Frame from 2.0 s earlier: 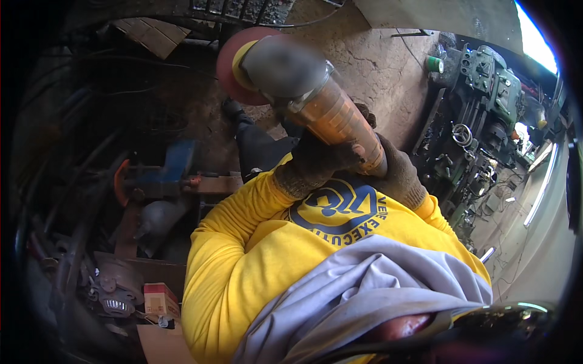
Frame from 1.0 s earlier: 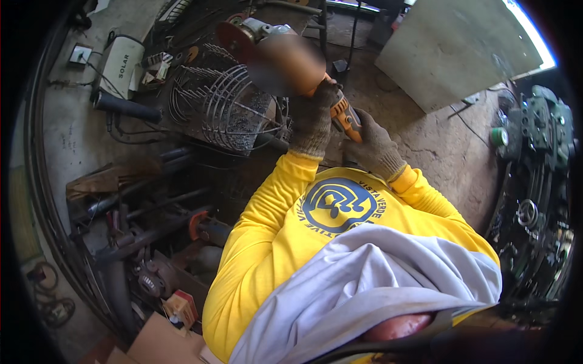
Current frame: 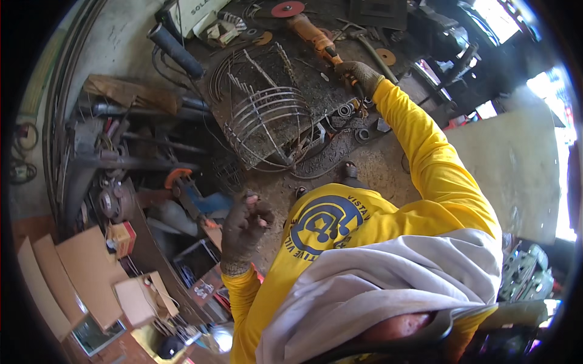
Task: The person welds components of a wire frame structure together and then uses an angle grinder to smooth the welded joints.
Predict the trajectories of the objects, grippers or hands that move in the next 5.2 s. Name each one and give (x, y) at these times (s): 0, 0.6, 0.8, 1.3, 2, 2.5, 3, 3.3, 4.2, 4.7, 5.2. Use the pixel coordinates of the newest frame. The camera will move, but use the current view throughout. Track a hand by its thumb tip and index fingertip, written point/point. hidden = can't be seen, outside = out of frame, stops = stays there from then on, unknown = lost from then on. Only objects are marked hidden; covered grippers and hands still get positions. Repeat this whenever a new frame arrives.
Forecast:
orange angle grinder with red disc: (313, 36) (315, 38) (313, 42) (316, 49) (300, 49) stops
curved thin metal rod: hidden hidden hidden hidden hidden hidden hidden hidden (255, 26) (258, 69) (259, 130)
left hand: (265, 224)/(257, 197) (271, 199)/(252, 186) (232, 186)/(214, 175) (195, 134)/(190, 128) (209, 115)/(201, 111) (220, 85)/(212, 80) (233, 75)/(231, 66) (241, 70)/(239, 61) (226, 45)/(227, 39) (240, 73)/(248, 58) (227, 166)/(217, 154)
right hand: (336, 68)/(334, 74) (334, 68)/(334, 74) (336, 76)/(340, 77) (337, 75)/(345, 71) (338, 89)/(343, 71) (380, 156)/(383, 142) (380, 169)/(383, 158) (382, 178)/(384, 170) (377, 178)/(381, 171) (313, 86)/(315, 59) (304, 117)/(304, 114)

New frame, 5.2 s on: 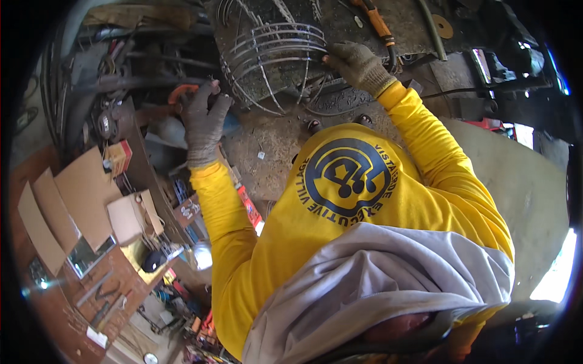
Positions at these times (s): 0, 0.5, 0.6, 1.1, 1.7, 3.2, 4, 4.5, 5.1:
curved thin metal rod: (270, 62) (268, 68) (270, 64) (285, 60) (291, 51) (235, 61) (264, 44) (276, 50) (260, 62)
black welding electrode holder with cable: hidden hidden hidden hidden hidden (514, 77) (362, 51) (369, 47) (361, 52)
left hand: (225, 96)/(217, 81) (245, 108)/(232, 100) (245, 107)/(235, 100) (249, 94)/(243, 89) (241, 98)/(239, 96) (216, 123)/(215, 116) (238, 88)/(236, 84) (255, 84)/(254, 79) (245, 93)/(244, 80)
right hand: (327, 59)/(329, 55) (321, 72)/(318, 62) (323, 70)/(322, 60) (351, 84)/(360, 69) (332, 81)/(334, 70) (518, 77)/(517, 83) (338, 66)/(344, 57) (345, 56)/(350, 50) (341, 62)/(347, 49)

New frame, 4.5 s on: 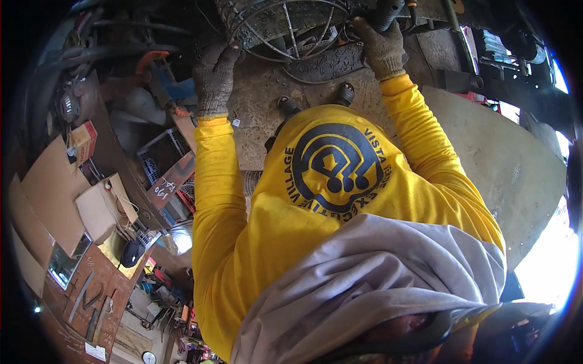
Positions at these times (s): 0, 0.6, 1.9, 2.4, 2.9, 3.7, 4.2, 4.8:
curved thin metal rod: (264, 6) (242, 21) (264, 7) (249, 14) (252, 10) (256, 3) (245, 11) (239, 20)
black welding electrode holder with cable: (386, 13) (376, 17) (433, 47) (427, 38) (424, 40) (421, 52) (420, 50) (419, 44)
left hand: (235, 48)/(233, 43) (221, 61)/(220, 44) (221, 54)/(217, 46) (224, 53)/(220, 45) (225, 53)/(219, 46) (222, 51)/(216, 47) (220, 51)/(215, 47) (224, 50)/(221, 43)
right hand: (355, 18)/(361, 12) (349, 25)/(357, 11) (403, 58)/(403, 47) (395, 57)/(397, 47) (396, 56)/(397, 48) (396, 64)/(398, 57) (396, 66)/(399, 59) (393, 62)/(395, 53)

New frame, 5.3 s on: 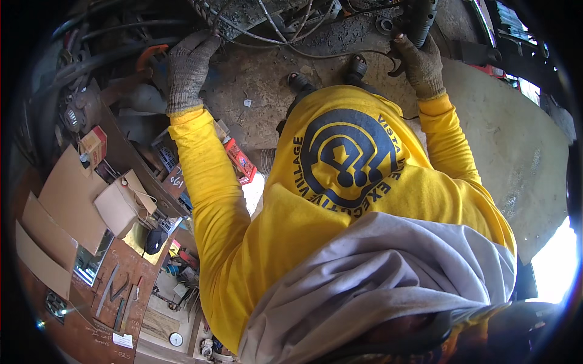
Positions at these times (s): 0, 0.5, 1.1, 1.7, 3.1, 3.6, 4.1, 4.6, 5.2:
curved thin metal rod: (224, 7) (211, 8) (217, 10) outside outside outside outside outside outside
black welding electrode holder with cable: (421, 20) (418, 26) (419, 38) (416, 27) (436, 2) hidden hidden hidden hidden
left hand: (215, 39)/(213, 32) (211, 44)/(211, 38) (214, 47)/(209, 43) (224, 41)/(219, 37) (215, 45)/(211, 34) (214, 43)/(207, 37) (215, 46)/(209, 40) (213, 42)/(206, 34) (224, 39)/(217, 29)
right hand: (397, 35)/(397, 27) (396, 35)/(395, 29) (402, 43)/(399, 34) (393, 47)/(394, 39) (413, 21)/(421, 12) unknown

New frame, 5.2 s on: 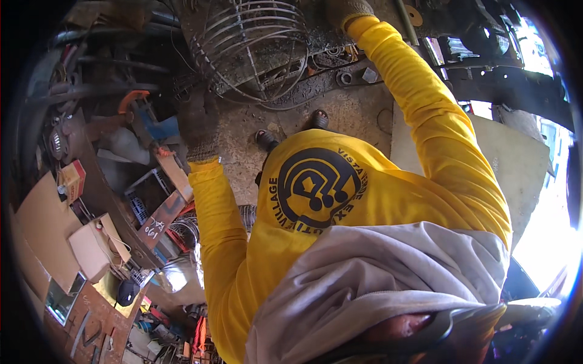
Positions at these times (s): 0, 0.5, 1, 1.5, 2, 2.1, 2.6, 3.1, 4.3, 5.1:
curved thin metal rod: (244, 44) (251, 41) (242, 40) (241, 52) (252, 62) (255, 61) (253, 62) (253, 60) (259, 55) (255, 54)
left hand: (209, 92)/(203, 82) (216, 86)/(212, 77) (208, 90)/(199, 78) (203, 93)/(198, 80) (212, 91)/(208, 80) (216, 90)/(211, 81) (212, 98)/(207, 90) (219, 88)/(212, 78) stops
right hand: (338, 20)/(341, 18) (341, 8)/(339, 4) (301, 31)/(295, 24) (303, 37)/(295, 31) (316, 45)/(307, 40) (317, 45)/(309, 40) (319, 44)/(311, 37) (327, 43)/(321, 34) (327, 41)/(321, 34) (320, 43)/(320, 34)

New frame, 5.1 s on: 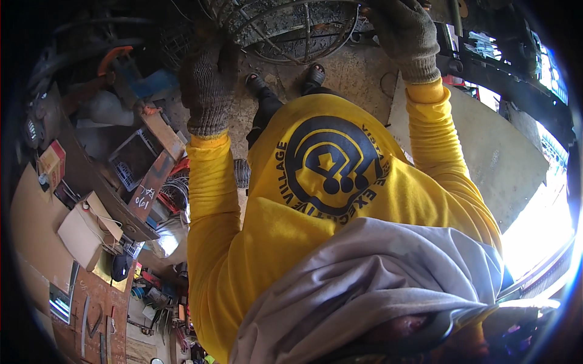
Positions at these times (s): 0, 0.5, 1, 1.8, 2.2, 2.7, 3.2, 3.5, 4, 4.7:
left hand: (230, 43)/(224, 32) (233, 43)/(227, 34) (232, 43)/(228, 30) (235, 43)/(226, 31) (237, 37)/(230, 26) stops
right hand: (372, 11)/(375, 2) (375, 12)/(374, 3) (373, 12)/(376, 3) (372, 14)/(373, 7) (372, 14)/(374, 7) (381, 17)/outside (337, 14)/outside (329, 11)/outside (334, 12)/outside (329, 11)/outside

